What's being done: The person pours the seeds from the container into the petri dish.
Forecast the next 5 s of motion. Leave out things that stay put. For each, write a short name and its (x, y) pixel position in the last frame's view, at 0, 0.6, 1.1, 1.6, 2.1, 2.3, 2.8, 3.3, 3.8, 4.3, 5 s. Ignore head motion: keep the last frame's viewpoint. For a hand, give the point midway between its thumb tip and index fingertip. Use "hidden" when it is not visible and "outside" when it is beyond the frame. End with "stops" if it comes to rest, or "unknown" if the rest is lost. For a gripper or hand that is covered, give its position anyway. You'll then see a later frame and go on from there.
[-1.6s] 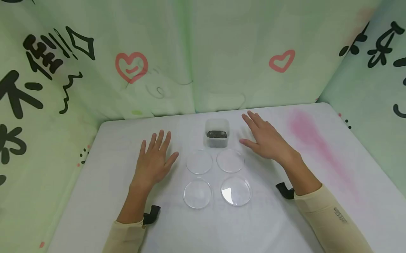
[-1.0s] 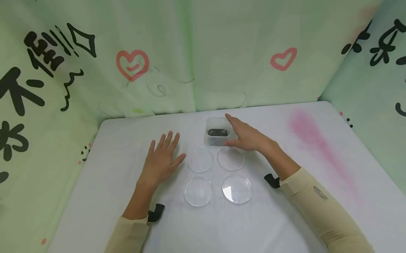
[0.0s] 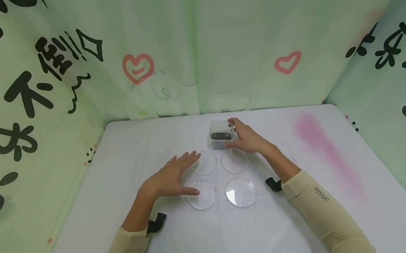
translucent square seed container: (221, 134) (221, 136) (222, 143) (223, 149) (221, 155) (220, 158) (219, 165) (216, 172) (213, 176) stops
left hand: (205, 172) (205, 188) (205, 190) stops
right hand: (232, 131) (232, 133) (233, 141) (234, 146) (232, 154) (231, 156) (227, 164) (224, 170) (220, 176) stops

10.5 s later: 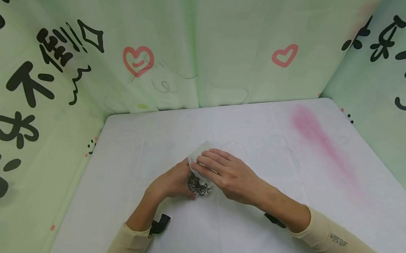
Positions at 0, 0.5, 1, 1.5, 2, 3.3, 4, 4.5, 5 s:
translucent square seed container: (206, 163) (208, 162) (211, 163) (216, 151) (218, 129) stops
right hand: (208, 166) (211, 163) (216, 163) (223, 147) (229, 126) (231, 125) (209, 136) (208, 153) (209, 153)

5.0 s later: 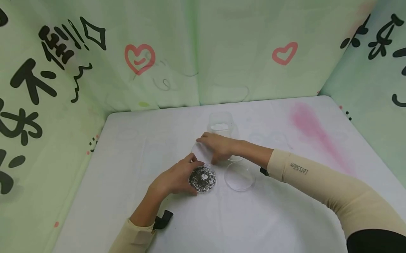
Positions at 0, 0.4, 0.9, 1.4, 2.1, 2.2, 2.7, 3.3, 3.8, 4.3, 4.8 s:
clear round petri dish lid: (203, 152) (207, 151) (217, 150) (228, 148) (234, 150) (234, 150) (233, 152) (225, 166) (212, 174) (203, 176) (201, 178)
left hand: (206, 178) (207, 178) (207, 178) (208, 178) (208, 178) (208, 178) (208, 177) (208, 176) (202, 172) (192, 169) (190, 167)
right hand: (210, 151) (215, 149) (223, 149) (232, 145) (238, 149) (238, 149) (234, 151) (227, 165) (221, 173) (209, 176) (205, 180)

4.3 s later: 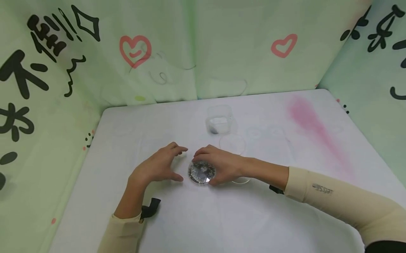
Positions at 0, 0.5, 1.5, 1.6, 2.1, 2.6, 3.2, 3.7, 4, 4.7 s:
translucent square seed container: (219, 119) (219, 119) (219, 119) (219, 119) (219, 119) (219, 119) (219, 119) (220, 119) (220, 120) (242, 116)
left hand: (191, 164) (188, 162) (198, 165) (203, 165) (223, 166) (236, 171) (239, 170) stops
right hand: (208, 171) (204, 175) (225, 161) (229, 157) (241, 139) (245, 130) (236, 121) (231, 118) (231, 119) (253, 116)

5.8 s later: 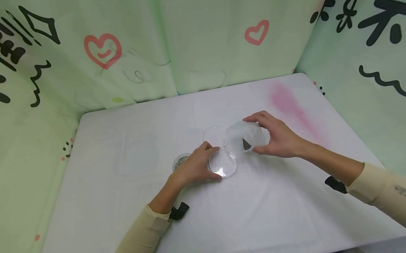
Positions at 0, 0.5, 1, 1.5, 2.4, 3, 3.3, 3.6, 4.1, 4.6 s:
translucent square seed container: (247, 136) (245, 142) (240, 145) (237, 149) (232, 150) (232, 151) (230, 151) (229, 151) (228, 151) (225, 151)
right hand: (253, 135) (251, 139) (246, 143) (243, 146) (239, 148) (238, 148) (238, 148) (238, 149) (238, 149) (235, 151)

